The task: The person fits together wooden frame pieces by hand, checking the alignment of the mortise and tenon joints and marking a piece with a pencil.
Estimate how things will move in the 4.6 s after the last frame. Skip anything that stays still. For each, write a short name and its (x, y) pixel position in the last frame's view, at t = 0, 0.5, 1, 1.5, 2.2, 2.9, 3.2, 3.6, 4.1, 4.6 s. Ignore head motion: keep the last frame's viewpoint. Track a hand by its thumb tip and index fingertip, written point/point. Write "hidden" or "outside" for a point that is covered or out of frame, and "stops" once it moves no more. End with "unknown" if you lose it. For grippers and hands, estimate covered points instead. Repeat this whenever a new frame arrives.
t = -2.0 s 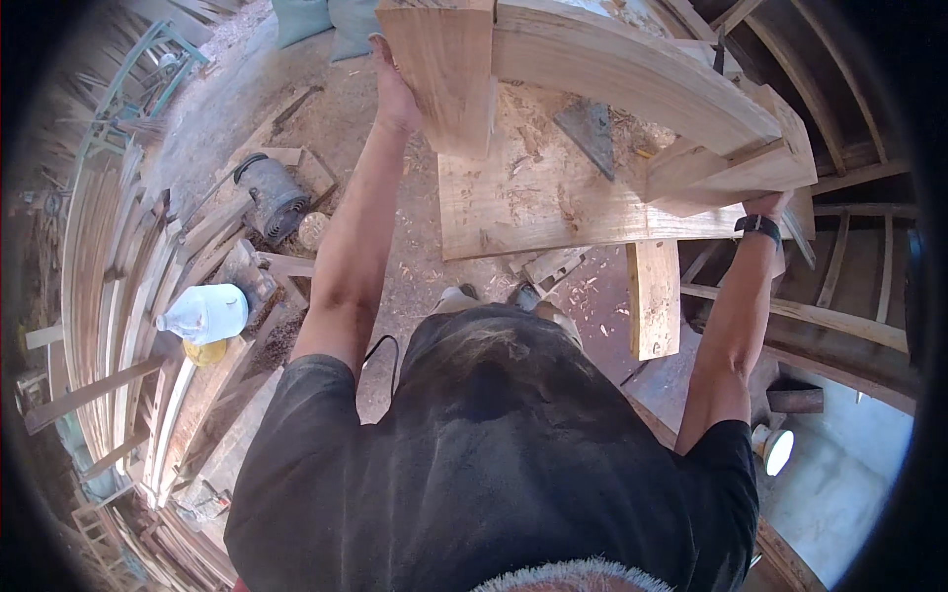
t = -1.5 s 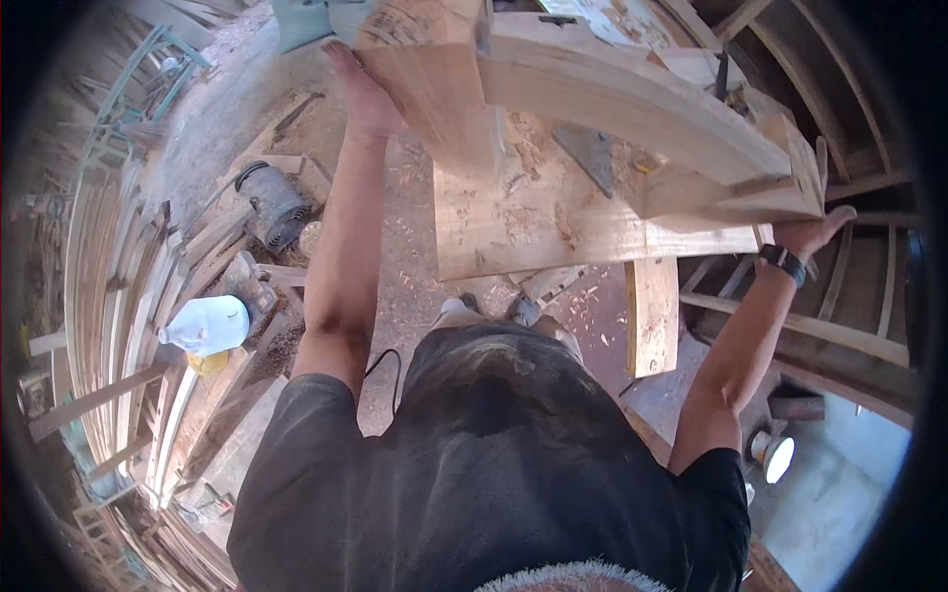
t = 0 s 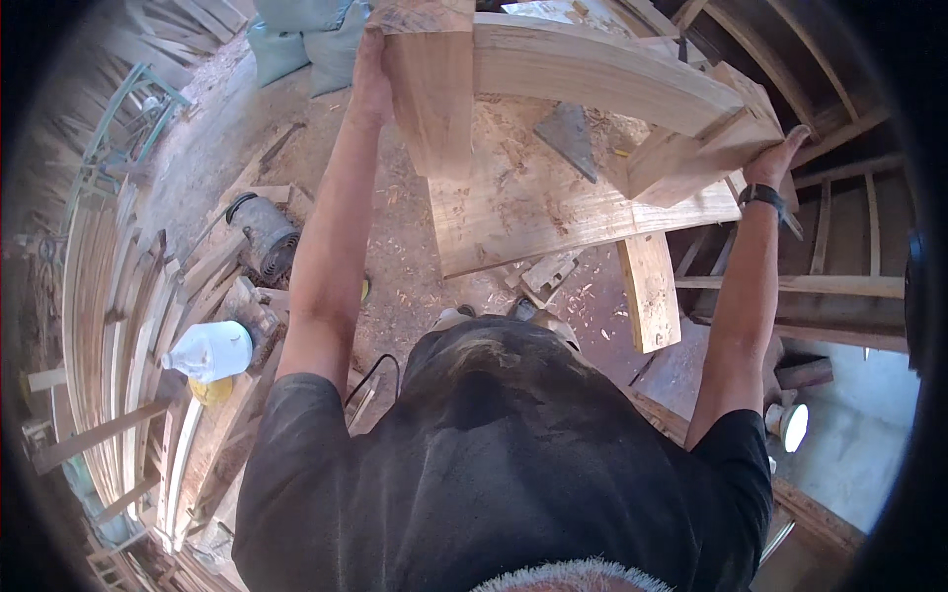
mortised wooden post with pale strip: (431, 89) (418, 79) (421, 95) (380, 112) (392, 107) (417, 94) (429, 89) (414, 95) (418, 94) (404, 98)
curved wooden rail with tenons: (610, 71) (590, 71) (588, 63) (567, 69) (584, 73) (554, 65) (592, 66) (588, 60) (583, 57) (578, 60)
plain mortised wooden post: (704, 151) (697, 147) (698, 145) (691, 140) (701, 149) (682, 147) (686, 150) (684, 139) stops
left hand: (359, 26)/(399, 10) (356, 56)/(372, 39) (330, 63)/(355, 42) (351, 104)/(311, 76) (295, 95)/(314, 65) unknown
right hand: (804, 124)/(763, 92) (793, 130)/(754, 102) (782, 118)/(736, 84) (778, 133)/(741, 100) (784, 132)/(736, 87) (728, 133)/(721, 113) (734, 135)/(727, 117) (748, 124)/(733, 103) (734, 124)/(728, 129) (743, 120)/(727, 101)

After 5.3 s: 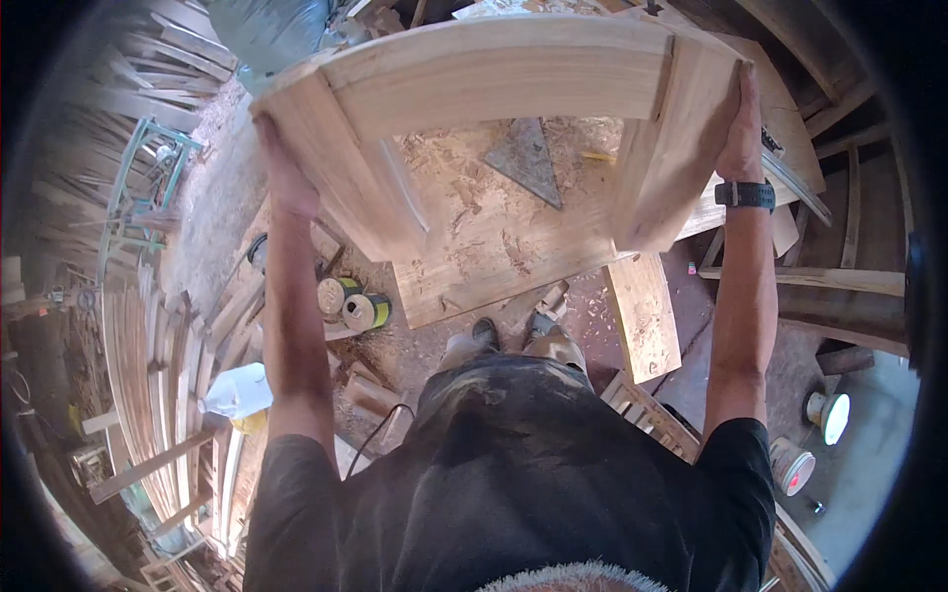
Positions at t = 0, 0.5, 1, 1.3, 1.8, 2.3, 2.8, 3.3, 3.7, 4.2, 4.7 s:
mortised wooden post with pale strip: (344, 166) (374, 226) (387, 219) (389, 217) (387, 202) stops
curved wooden rail with tenons: (501, 71) (495, 121) (497, 123) (501, 124) (497, 120) (505, 126) (510, 124) (514, 122) (515, 132) stops
plain mortised wooden post: (677, 145) (644, 191) (644, 191) (648, 192) (628, 173) (637, 174) (662, 170) (641, 144) stops
left hand: (256, 119)/(297, 96) (319, 139)/(361, 144) (357, 158)/(385, 165) (364, 161)/(389, 165) (508, 157)/(482, 93) (526, 156)/(524, 85) unknown
right hand: (747, 66)/(712, 53) (664, 76)/(640, 84) (638, 98)/(630, 107) (659, 121)/(649, 115) (612, 211)/(673, 153) (627, 204)/(669, 161) (648, 194)/(688, 164) (588, 137)/(623, 133) (583, 124)/(591, 123) (581, 131)/(590, 126) (588, 130)/(595, 128)

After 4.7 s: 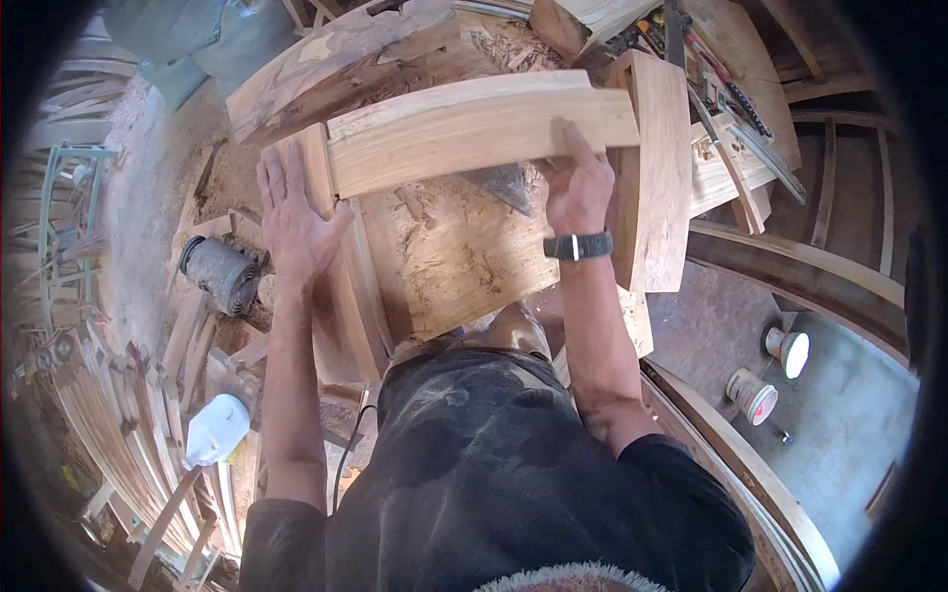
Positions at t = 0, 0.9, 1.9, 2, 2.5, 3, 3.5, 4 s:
mortised wooden post with pale strip: (326, 258) (324, 258) (333, 261) (328, 257) (329, 267) (326, 288) (346, 302) (364, 338)
curved wooden rail with tenons: (467, 127) (479, 137) (537, 192) (550, 187) (616, 243) (627, 233) (609, 233) (571, 173)
left hand: (340, 196)/(288, 141) (350, 183)/(299, 135) (353, 164)/(301, 130) (349, 157)/(297, 127) (342, 151)/(282, 131) (334, 237)/(276, 196) (360, 263)/(292, 224) (378, 270)/(302, 221)
right hand: (570, 121)/(576, 112) (599, 151)/(601, 135) (645, 244)/(645, 227) (659, 233)/(667, 216) (724, 244)/(731, 226) (745, 249)/(753, 222) (758, 232)/(756, 211) (689, 152)/(681, 136)

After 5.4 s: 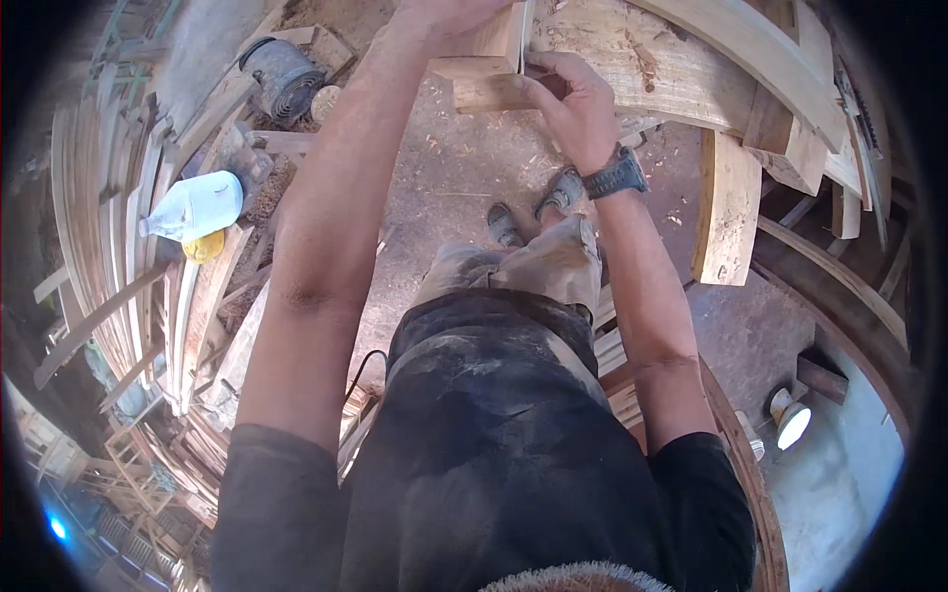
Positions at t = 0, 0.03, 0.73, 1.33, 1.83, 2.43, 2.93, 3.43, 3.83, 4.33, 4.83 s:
mortised wooden post with pale strip: (489, 30) (489, 30) (478, 23) (469, 12) (470, 10) outside outside (460, 2) (465, 5) outside outside
right hand: (517, 77)/(528, 54) (519, 78)/(528, 55) (522, 79)/(526, 54) (517, 75)/(519, 50) (518, 76)/(520, 53) (513, 77)/(515, 33) (520, 77)/(512, 35) (510, 72)/(523, 44) (503, 70)/(522, 43) (517, 79)/(517, 51) (501, 103)/(521, 60)

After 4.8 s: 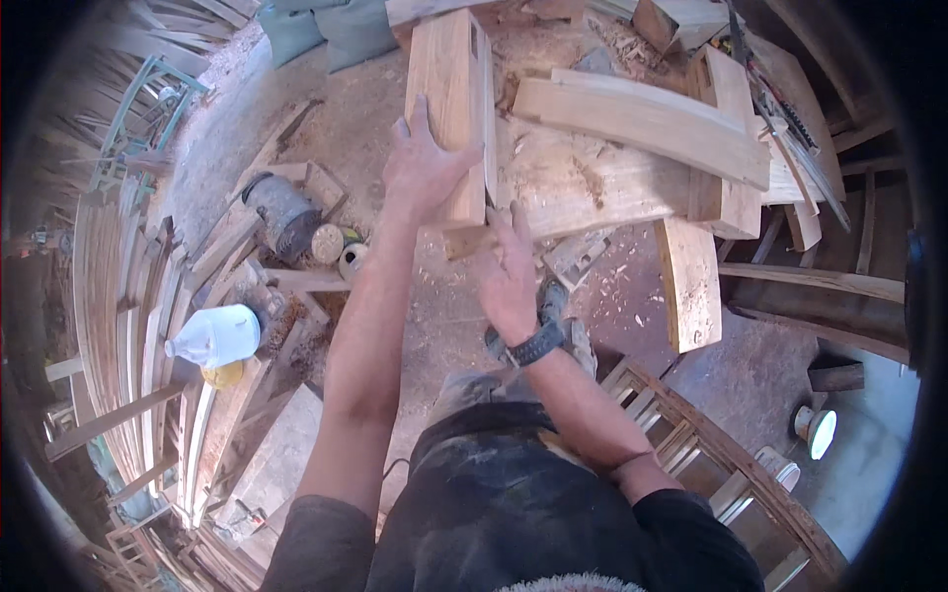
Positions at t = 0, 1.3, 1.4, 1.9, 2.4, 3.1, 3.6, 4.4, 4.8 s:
mortised wooden post with pale strip: (449, 118) (451, 138) (459, 131) (477, 175) (445, 224) (295, 308) (275, 329) (254, 306) (253, 315)
left hand: (480, 143)/(413, 92) (445, 152)/(430, 137) (460, 156)/(441, 140) (479, 212)/(439, 180) (438, 289)/(394, 235) (313, 406)/(270, 379) (299, 395)/(243, 397) (278, 394)/(251, 395) (274, 411)/(255, 406)
right hand: (486, 242)/(497, 200) (489, 234)/(492, 180) (517, 219)/(515, 173) (514, 182)/(505, 177) (458, 215)/(465, 201) (314, 263)/(318, 252) (261, 261)/(275, 260) (256, 264)/(271, 261) (256, 275)/(268, 269)

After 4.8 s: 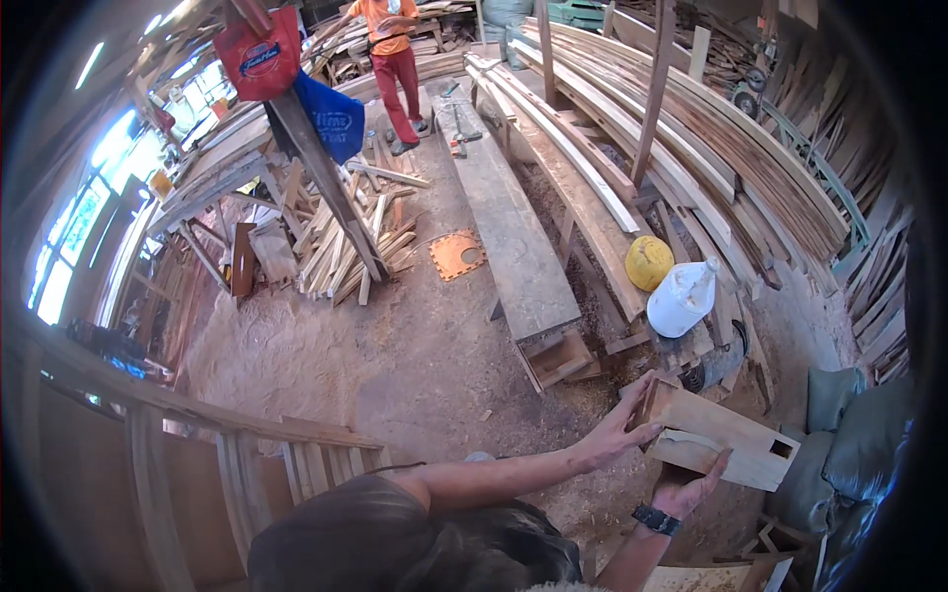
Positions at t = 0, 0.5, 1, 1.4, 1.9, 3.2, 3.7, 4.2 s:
mortised wooden post with pale strip: (715, 437) (719, 402) (736, 425) (737, 418) (730, 419) (730, 458) (721, 485) (717, 483)
left hand: (658, 422)/(653, 368) (643, 405)/(635, 367) (640, 409)/(635, 381) (641, 421)/(653, 378) (651, 461)/(675, 419) (644, 451)/(653, 409) (657, 449)/(667, 406) (668, 455)/(668, 405)
right hand: (732, 451)/(719, 432) (729, 413)/(720, 392) (735, 428)/(728, 405) (751, 424)/(750, 403) (761, 444)/(753, 419) (738, 468)/(745, 453) (732, 491)/(736, 478) (724, 487)/(732, 478)

